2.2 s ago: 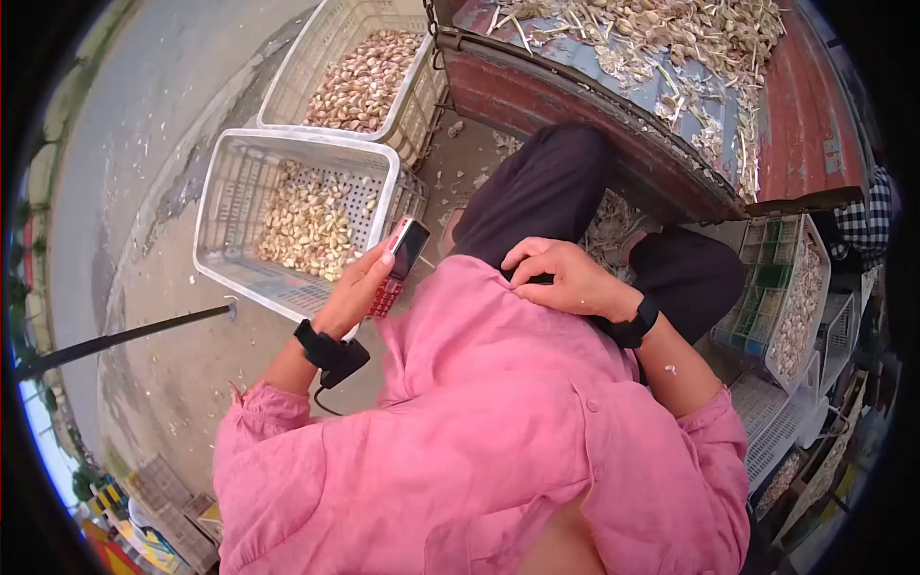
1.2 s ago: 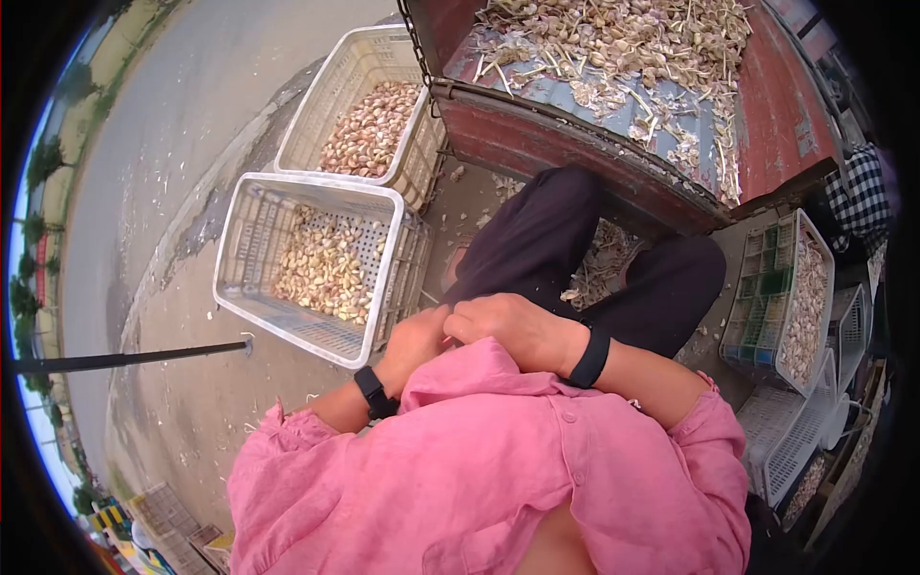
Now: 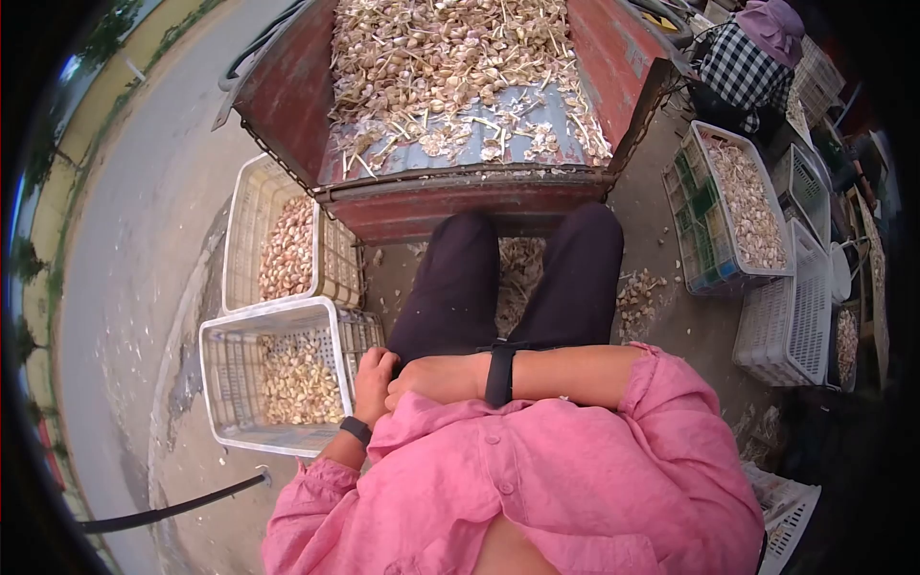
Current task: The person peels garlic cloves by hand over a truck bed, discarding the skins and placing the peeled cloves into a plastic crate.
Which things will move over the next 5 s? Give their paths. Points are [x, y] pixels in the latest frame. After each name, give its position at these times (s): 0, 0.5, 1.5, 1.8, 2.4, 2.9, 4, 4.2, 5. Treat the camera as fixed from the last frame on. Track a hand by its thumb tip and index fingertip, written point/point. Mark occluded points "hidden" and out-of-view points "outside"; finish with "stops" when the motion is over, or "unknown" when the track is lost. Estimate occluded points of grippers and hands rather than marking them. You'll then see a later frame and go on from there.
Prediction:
tan garlic clove: hidden hidden [473, 96] [482, 97] [488, 99] [486, 73] [486, 98] [490, 99] hidden
left hand: [400, 376]/[397, 363] [378, 394]/[387, 382] [457, 91]/[467, 98] [471, 91]/[484, 96] [476, 93]/[490, 96] [484, 62]/[512, 73] [482, 88]/[486, 90] [483, 92]/[483, 97] [458, 107]/[465, 106]
right hand: [406, 416]/[414, 410] [413, 370]/[407, 372] [484, 99]/[480, 94] [485, 99]/[491, 101] [489, 94]/[492, 106] [514, 90]/[513, 89] [494, 90]/[488, 93] [494, 98]/[491, 95] [472, 104]/[462, 98]

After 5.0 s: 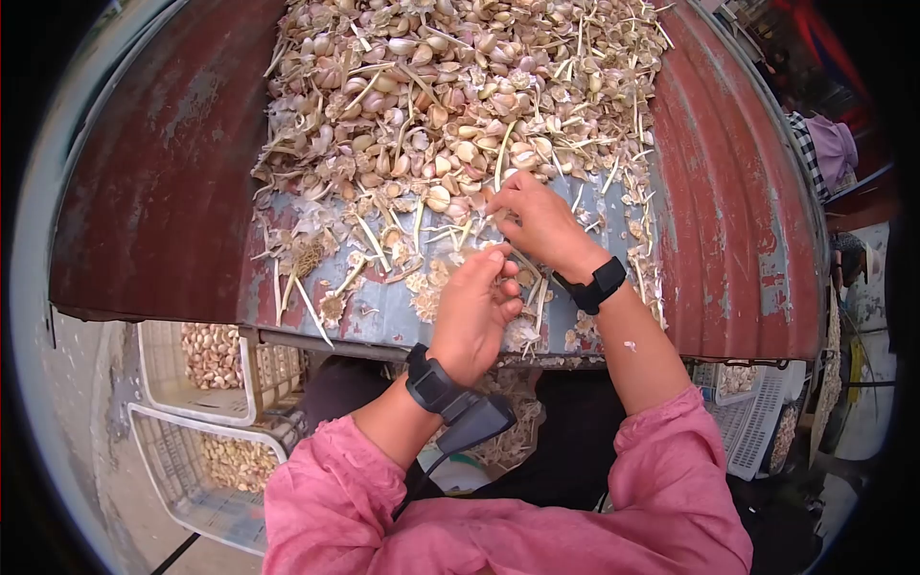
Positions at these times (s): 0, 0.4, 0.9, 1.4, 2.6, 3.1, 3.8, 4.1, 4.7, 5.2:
pale yellow garlic clove: hidden hidden hidden [567, 240] [539, 227] [559, 269] [513, 267] [538, 307] hidden hidden
cream garlic clove: hidden hidden hidden hidden hidden hidden [599, 237] [556, 267] [551, 281] [513, 271]
left hand: [496, 256]/[505, 248] [487, 250]/[501, 248] [496, 248]/[510, 248] [511, 255]/[528, 254] [493, 238]/[514, 245] [553, 273]/[560, 262] [524, 262]/[534, 258] [540, 261]/[556, 263] [560, 270]/[580, 281] [508, 249]/[512, 241]
right hand: [508, 222]/[493, 202] [602, 227]/[597, 214] [568, 193]/[560, 183] [576, 246]/[567, 233] [547, 245]/[542, 219] [568, 284]/[571, 264] [610, 243]/[600, 224] [571, 257]/[567, 240] [569, 272]/[560, 262] [549, 205]/[539, 202]

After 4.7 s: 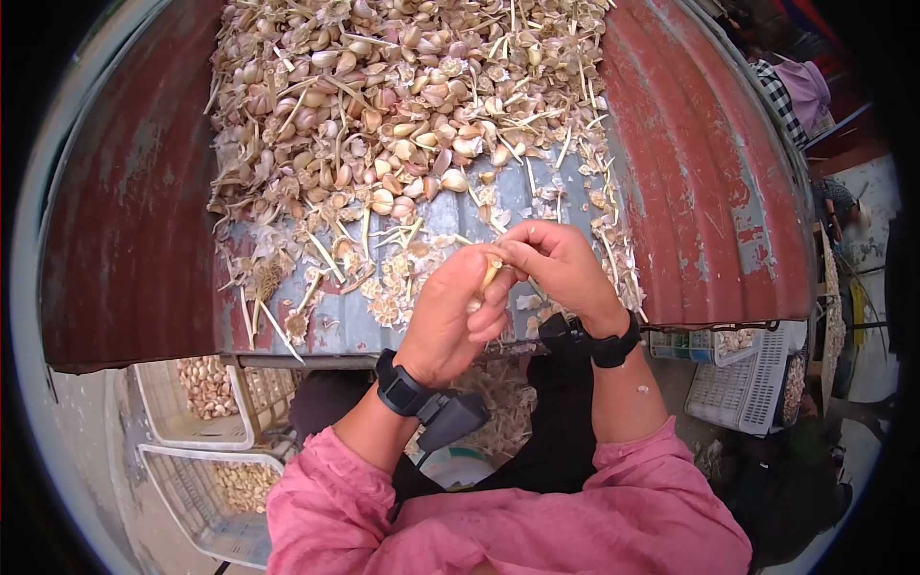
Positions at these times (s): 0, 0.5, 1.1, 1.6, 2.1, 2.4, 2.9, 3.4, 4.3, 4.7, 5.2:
cream garlic clove: [492, 270] [456, 265] [445, 253] [439, 249] [449, 266] [454, 269] [477, 279] [464, 274] [477, 275] [447, 274] [464, 270]
left hand: [492, 260]/[518, 267] [446, 243]/[452, 234] [435, 236]/[451, 227] [432, 234]/[444, 219] [429, 235]/[437, 231] [438, 241]/[450, 236] [463, 250]/[476, 251] [452, 245]/[463, 242] [446, 250]/[472, 246] [427, 245]/[446, 239] [440, 238]/[461, 235]
right hand: [514, 257]/[505, 248] [489, 190]/[482, 189] [669, 371]/[665, 368] [664, 379]/[659, 381] [518, 157]/[521, 146] [499, 206]/[494, 187] [542, 148]/[535, 136] [537, 181]/[539, 165] [504, 217]/[490, 203] [532, 140]/[521, 133] [523, 169]/[511, 169]

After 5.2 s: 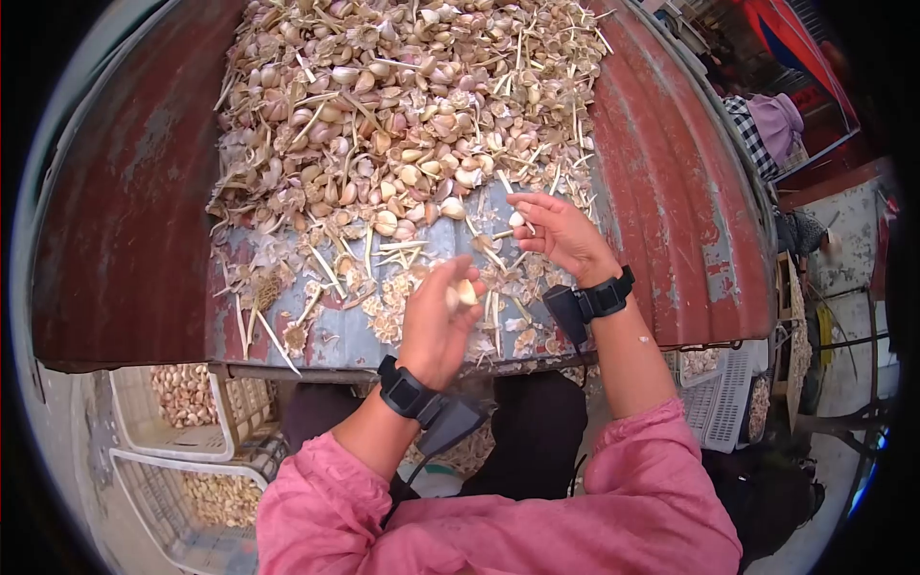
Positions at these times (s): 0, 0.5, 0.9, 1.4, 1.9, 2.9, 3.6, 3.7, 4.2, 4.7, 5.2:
plump garlic clove: [451, 208] [451, 208] [451, 208] [451, 208] [451, 208] [451, 208] [474, 252] [475, 254] [495, 279] [486, 279] [494, 286]
pinkish garlic clove: hidden hidden hidden [514, 207] [499, 274] [449, 265] hidden hidden hidden hidden hidden
left hand: [446, 263]/[464, 261] [465, 279]/[478, 279] [461, 268]/[467, 262] [459, 257]/[468, 254] [491, 276]/[494, 281] [432, 254]/[443, 257] [465, 257]/[464, 251] [468, 260]/[466, 251] [490, 278]/[489, 266] [491, 277]/[501, 277] [502, 284]/[507, 277]
right hand: [523, 204]/[510, 203] [539, 166]/[536, 158] [556, 252]/[552, 233] [513, 224]/[511, 204] [509, 282]/[503, 272] [460, 209]/[460, 203] [483, 264]/[468, 235] [485, 265]/[471, 234] [516, 286]/[504, 266] [540, 259]/[525, 246] [522, 257]/[509, 258]

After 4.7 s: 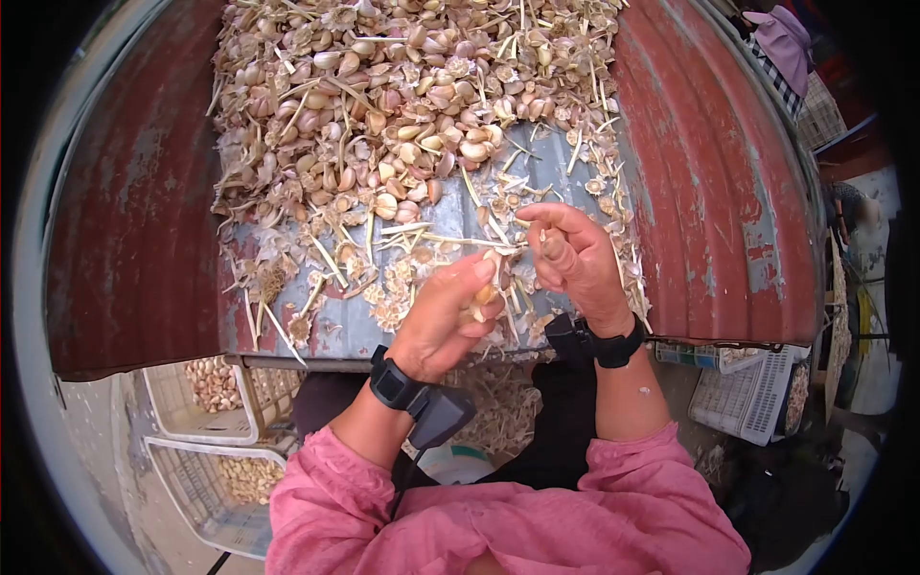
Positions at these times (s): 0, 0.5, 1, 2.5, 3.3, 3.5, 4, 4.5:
brown-skinned garlic clove: hidden hidden hidden [446, 226] [501, 274] [459, 251] [492, 272] [508, 278]
left hand: [485, 264]/[500, 263] [498, 272]/[508, 262] [469, 259]/[493, 249] [376, 248]/[389, 236] [488, 285]/[491, 252] [454, 256]/[457, 237] [493, 282]/[491, 263] [502, 285]/[499, 257]
right hand: [542, 242]/[525, 226] [523, 239]/[510, 240] [473, 283]/[475, 264] [453, 231]/[439, 219] [512, 278]/[504, 259] [545, 267]/[519, 258] [535, 270]/[512, 248] [551, 228]/[542, 216]

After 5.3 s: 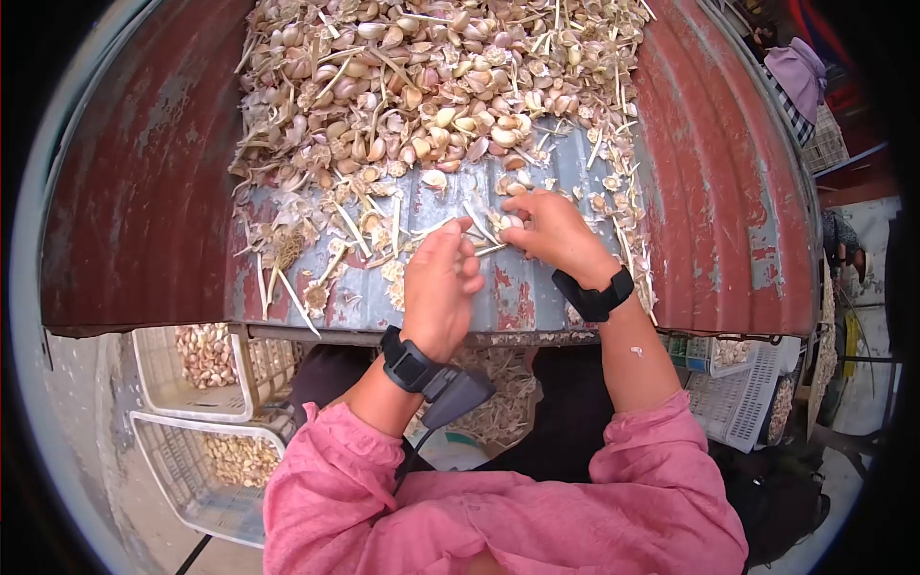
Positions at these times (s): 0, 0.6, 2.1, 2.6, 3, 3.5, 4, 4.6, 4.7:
white garlic clove: [509, 223] [518, 248] [520, 266] [473, 245] [471, 248] hidden hidden [514, 278] [510, 274]
small tan garlic clove: hidden hidden [503, 170] [503, 170] [497, 164] [516, 237] [528, 251] [531, 252] [519, 250]
left hand: [453, 228]/[469, 225] [524, 246]/[516, 252] [505, 239]/[525, 249] [448, 220]/[471, 218] [451, 223]/[473, 223] [504, 233]/[512, 236] [520, 249]/[528, 262] [515, 246]/[530, 252] [507, 240]/[525, 244]
right hand: [517, 226]/[518, 211] [528, 260]/[527, 237] [547, 242]/[534, 240] [532, 182]/[541, 179] [509, 165]/[505, 152] [518, 239]/[516, 221] [536, 248]/[553, 252] [555, 229]/[558, 261] [560, 222]/[562, 238]

